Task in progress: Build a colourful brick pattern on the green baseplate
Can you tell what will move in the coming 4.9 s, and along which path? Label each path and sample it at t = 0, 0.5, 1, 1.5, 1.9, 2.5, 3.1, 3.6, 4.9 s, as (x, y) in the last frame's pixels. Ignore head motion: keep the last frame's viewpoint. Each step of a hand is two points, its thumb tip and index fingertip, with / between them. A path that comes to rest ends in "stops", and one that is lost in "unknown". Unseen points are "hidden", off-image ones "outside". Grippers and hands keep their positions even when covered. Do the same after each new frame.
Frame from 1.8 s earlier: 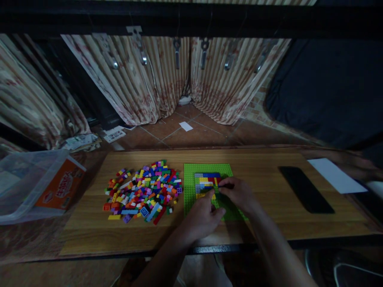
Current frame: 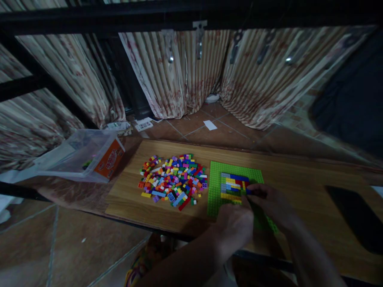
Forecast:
left hand: (249, 218)/(247, 197) (194, 166)/(195, 165) (191, 165)/(192, 165) (223, 190)/(225, 188) (221, 193)/(224, 190) (221, 195)/(225, 191) (222, 196)/(224, 192) (223, 199)/(225, 193) (223, 200)/(227, 192)
right hand: (247, 196)/(247, 191) (213, 194)/(208, 193) (204, 194)/(199, 196) (243, 189)/(241, 190) stops

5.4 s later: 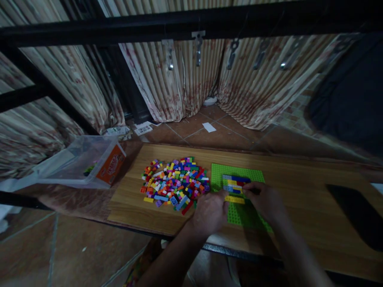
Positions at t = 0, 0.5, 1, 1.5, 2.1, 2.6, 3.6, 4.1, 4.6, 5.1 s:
long red brick: (187, 207) (187, 207) (187, 207) (201, 196) (216, 193) (243, 186) (236, 192) stops
left hand: (227, 203)/(229, 196) (191, 169)/(193, 164) (185, 167)/(186, 164) (193, 173)/(195, 171) (216, 186)/(216, 186) (219, 185)/(222, 185) (229, 198)/(234, 192) (229, 200)/(233, 193) (228, 200)/(231, 195) (226, 204)/(230, 193)
right hand: (245, 190)/(244, 190) (220, 196)/(218, 197) (184, 214)/(192, 199) (197, 203)/(202, 189) (216, 199)/(214, 184) (249, 189)/(247, 188) (242, 193)/(239, 191) (241, 192)/(237, 191) (240, 191)/(237, 193) (247, 191)/(246, 189)

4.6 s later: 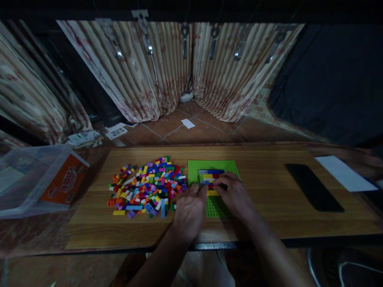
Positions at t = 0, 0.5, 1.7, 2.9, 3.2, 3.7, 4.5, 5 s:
long light blue brick: (163, 208) (163, 208) (163, 208) (166, 205) (172, 198) (183, 186) (184, 187) (184, 192)
tiny white brick: hidden hidden hidden hidden hidden hidden (186, 195) (186, 161)
left hand: (204, 196)/(208, 190) (203, 200)/(206, 188) (205, 198)/(206, 191) (153, 173)/(156, 167) (159, 174)/(163, 168) (181, 180)/(185, 184) (182, 184)/(184, 188) (183, 193)/(184, 191)
right hand: (215, 185)/(213, 187) (221, 183)/(221, 182) (220, 178)/(223, 179) (167, 214)/(162, 201) (178, 200)/(171, 196) (182, 189)/(180, 184) (182, 189)/(182, 190) (179, 193)/(180, 193)

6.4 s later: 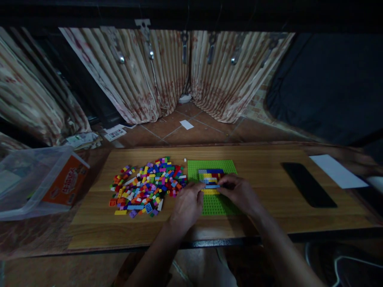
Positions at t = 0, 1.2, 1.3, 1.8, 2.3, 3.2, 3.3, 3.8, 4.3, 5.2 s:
left hand: (201, 192)/(207, 186) (204, 193)/(208, 186) (204, 195)/(207, 188) (201, 200)/(207, 188) (201, 199)/(206, 190) (155, 173)/(159, 168) (154, 173)/(158, 168) (162, 179)/(166, 173) stops
right hand: (218, 188)/(218, 186) (221, 184)/(220, 183) (221, 185)/(220, 185) (220, 185)/(220, 185) (221, 185)/(218, 185) (182, 218)/(177, 223) (178, 214)/(171, 215) (184, 185)/(185, 177) (186, 190)/(185, 186) (175, 178)/(170, 168)

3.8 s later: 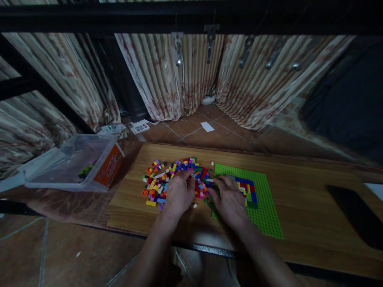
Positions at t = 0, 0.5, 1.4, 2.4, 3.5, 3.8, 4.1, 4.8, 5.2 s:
thin red brick: hidden hidden hidden (192, 173) (192, 170) (195, 171) (206, 176) (251, 175) (250, 179)
left hand: (193, 178)/(195, 172) (194, 177)/(196, 171) (193, 177)/(196, 171) (195, 177)/(196, 179) (197, 174)/(193, 171) (197, 172)/(196, 169) (207, 177)/(207, 184) (235, 187)/(232, 176) (242, 200)/(234, 182)
right hand: (212, 188)/(212, 179) (214, 193)/(213, 189) (204, 180)/(200, 169) (202, 182)/(198, 180) (200, 178)/(198, 182) (202, 179)/(196, 178) (213, 181)/(206, 169) (256, 179)/(252, 177) (257, 181)/(251, 181)

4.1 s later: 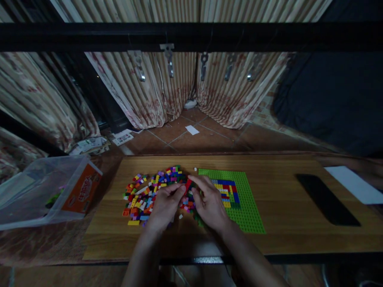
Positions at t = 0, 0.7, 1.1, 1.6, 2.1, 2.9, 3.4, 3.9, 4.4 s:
thin red brick: (187, 186) (232, 177) (232, 180) (236, 180) (241, 181) (217, 182) stops
left hand: (188, 187)/(189, 193) (217, 192)/(214, 181) (225, 203)/(216, 186) (199, 171)/(203, 171) (191, 182)/(197, 184) (212, 182)/(215, 176) stops
right hand: (195, 189)/(187, 178) (236, 180)/(233, 178) (237, 182)/(233, 182) (242, 182)/(237, 182) (248, 182)/(241, 182) (223, 183)/(218, 183) (223, 183)/(218, 183) (223, 183)/(218, 183) (226, 182)/(221, 175)

